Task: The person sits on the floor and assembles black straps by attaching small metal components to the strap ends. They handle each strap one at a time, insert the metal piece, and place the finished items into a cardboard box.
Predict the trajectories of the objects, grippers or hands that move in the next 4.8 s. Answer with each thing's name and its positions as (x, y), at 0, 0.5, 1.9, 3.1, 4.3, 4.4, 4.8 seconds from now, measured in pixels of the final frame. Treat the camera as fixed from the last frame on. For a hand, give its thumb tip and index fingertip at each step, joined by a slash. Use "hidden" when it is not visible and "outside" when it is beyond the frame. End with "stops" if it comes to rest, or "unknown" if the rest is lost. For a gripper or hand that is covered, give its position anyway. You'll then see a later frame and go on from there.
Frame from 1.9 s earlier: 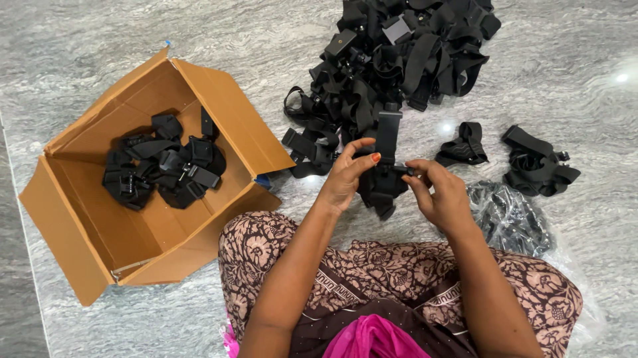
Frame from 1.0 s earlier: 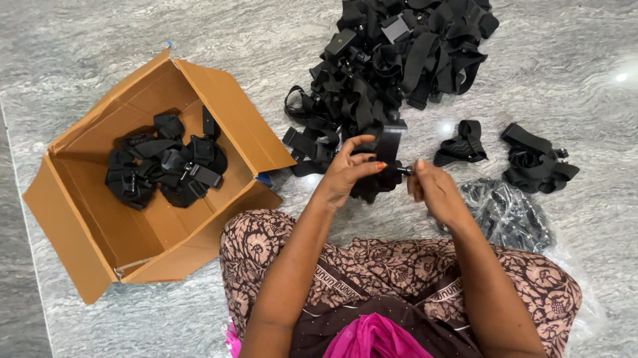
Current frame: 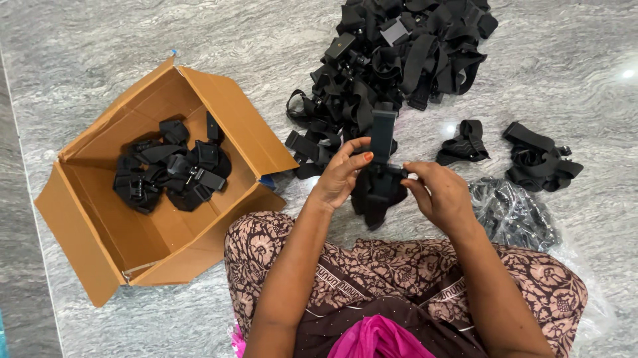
black head strap with phone clamp: (380, 177) (389, 162) (382, 171) (384, 182) (305, 139) (245, 148) (180, 209)
left hand: (369, 155)/(371, 139) (384, 184)/(373, 134) (377, 165)/(364, 132) (372, 152)/(383, 151) (326, 156)/(270, 100) (268, 151)/(207, 100) (174, 172)/(136, 170)
right hand: (403, 182)/(408, 165) (417, 167)/(417, 180) (409, 173)/(416, 172) (392, 200)/(405, 184) (430, 170)/(431, 139) (428, 166)/(430, 137) (427, 160)/(425, 136)

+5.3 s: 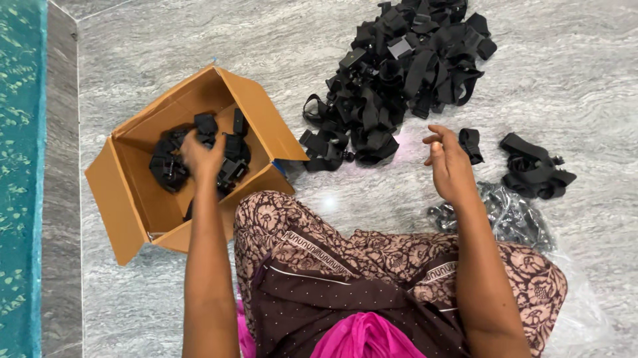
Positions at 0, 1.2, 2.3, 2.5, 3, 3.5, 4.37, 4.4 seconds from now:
black head strap with phone clamp: (319, 146) (321, 143) (397, 101) (398, 116) (395, 147) (411, 157) (415, 143) (414, 142)
left hand: (223, 134)/(191, 127) (315, 144)/(312, 140) (393, 92)/(393, 75) (364, 81)/(365, 73) (366, 118)/(370, 118) (405, 137)/(413, 158) (395, 144)/(393, 134) (396, 145)/(395, 131)
right hand: (435, 142)/(432, 127) (434, 151)/(438, 149) (416, 162)/(433, 129) (397, 163)/(427, 121) (411, 164)/(411, 135) (438, 151)/(447, 124) (437, 139)/(423, 145) (436, 139)/(422, 145)

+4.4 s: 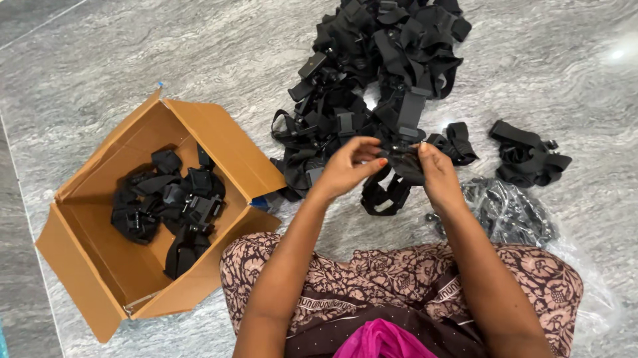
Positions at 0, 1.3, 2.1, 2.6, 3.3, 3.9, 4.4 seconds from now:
black head strap with phone clamp: (402, 159) (399, 168) (407, 193) (408, 191) (414, 181) (414, 212) (421, 189)
left hand: (382, 162)/(377, 145) (394, 170)/(393, 156) (406, 191)/(402, 182) (407, 187)/(408, 178) (408, 185)/(404, 174) (416, 212)/(421, 209) (414, 195)/(411, 182)
right hand: (423, 147)/(408, 154) (402, 179)/(402, 180) (427, 157)/(417, 155) (428, 153)/(417, 153) (431, 152)/(419, 152) (444, 174)/(424, 172) (440, 161)/(428, 158)

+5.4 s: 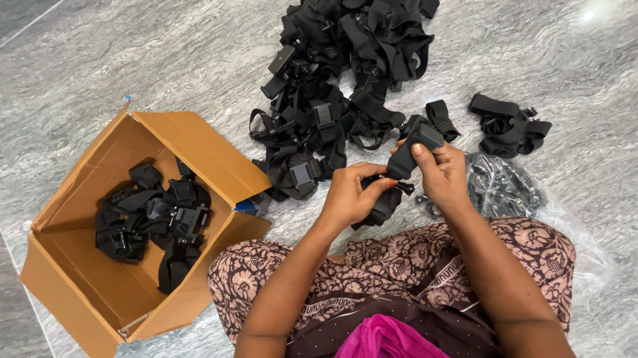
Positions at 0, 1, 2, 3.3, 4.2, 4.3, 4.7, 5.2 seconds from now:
black head strap with phone clamp: (395, 179) (375, 165) (375, 177) (373, 183) (373, 176) (364, 178) (365, 172) (365, 172)
left hand: (391, 182)/(391, 171) (377, 160)/(372, 141) (363, 166)/(377, 163) (362, 165)/(377, 171) (354, 166)/(371, 163) (353, 158)/(365, 155) (363, 162)/(357, 146) (367, 161)/(374, 155)
right hand: (416, 146)/(404, 145) (387, 169)/(390, 168) (402, 174)/(405, 170) (398, 178)/(398, 160) (421, 146)/(409, 152) (409, 170)/(403, 168) (442, 130)/(447, 114) (389, 177)/(395, 157)

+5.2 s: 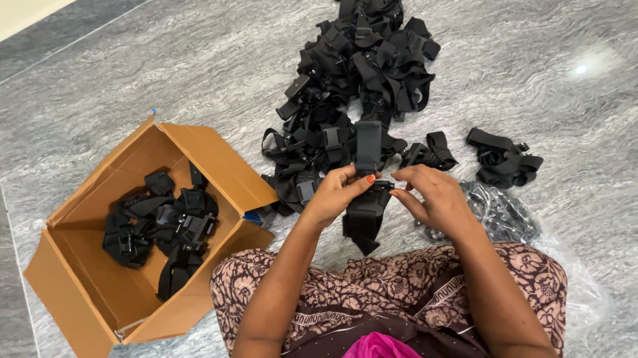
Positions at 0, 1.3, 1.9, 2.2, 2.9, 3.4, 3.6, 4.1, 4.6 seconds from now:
black head strap with phone clamp: (369, 189) (377, 193) (366, 207) (369, 195) (382, 208) (379, 207) (380, 207) (378, 201) (372, 212)
left hand: (371, 179)/(378, 174) (377, 196)/(377, 177) (372, 191)/(378, 193) (372, 187)/(375, 192) (377, 212)/(385, 196) (369, 199)/(388, 190) (368, 202)/(382, 186) (367, 199)/(376, 182) (365, 208)/(378, 194)
right hand: (391, 194)/(397, 175) (394, 187)/(391, 196) (383, 201)/(393, 201) (381, 195)/(392, 202) (398, 200)/(399, 218) (398, 185)/(390, 210) (397, 189)/(390, 210) (393, 197)/(391, 213) (394, 216)/(391, 227)

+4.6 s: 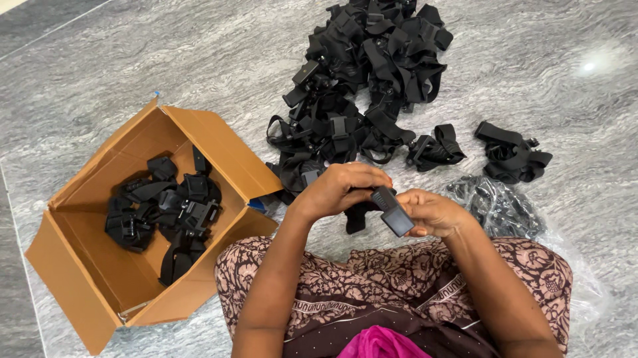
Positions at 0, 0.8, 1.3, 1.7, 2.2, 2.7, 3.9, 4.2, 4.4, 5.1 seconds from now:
black head strap with phone clamp: (379, 204) (358, 172) (367, 194) (368, 189) (370, 186) (385, 204) (68, 190) (107, 194) (130, 196) (200, 204)
left hand: (372, 200)/(387, 186) (355, 170)/(351, 166) (368, 177)/(361, 182) (373, 182)/(366, 187) (373, 183)/(373, 179) (375, 202)/(391, 187) (87, 185)/(56, 196) (116, 175)/(112, 165) (166, 142)/(159, 127) (324, 142)/(311, 125)
right hand: (400, 208)/(397, 220) (426, 163)/(432, 144) (383, 191)/(387, 184) (377, 196)/(388, 190) (384, 188)/(389, 193) (391, 202)/(377, 206) (401, 174)/(398, 168) (409, 171)/(408, 164) (446, 143)/(456, 126) (398, 166)/(397, 150)

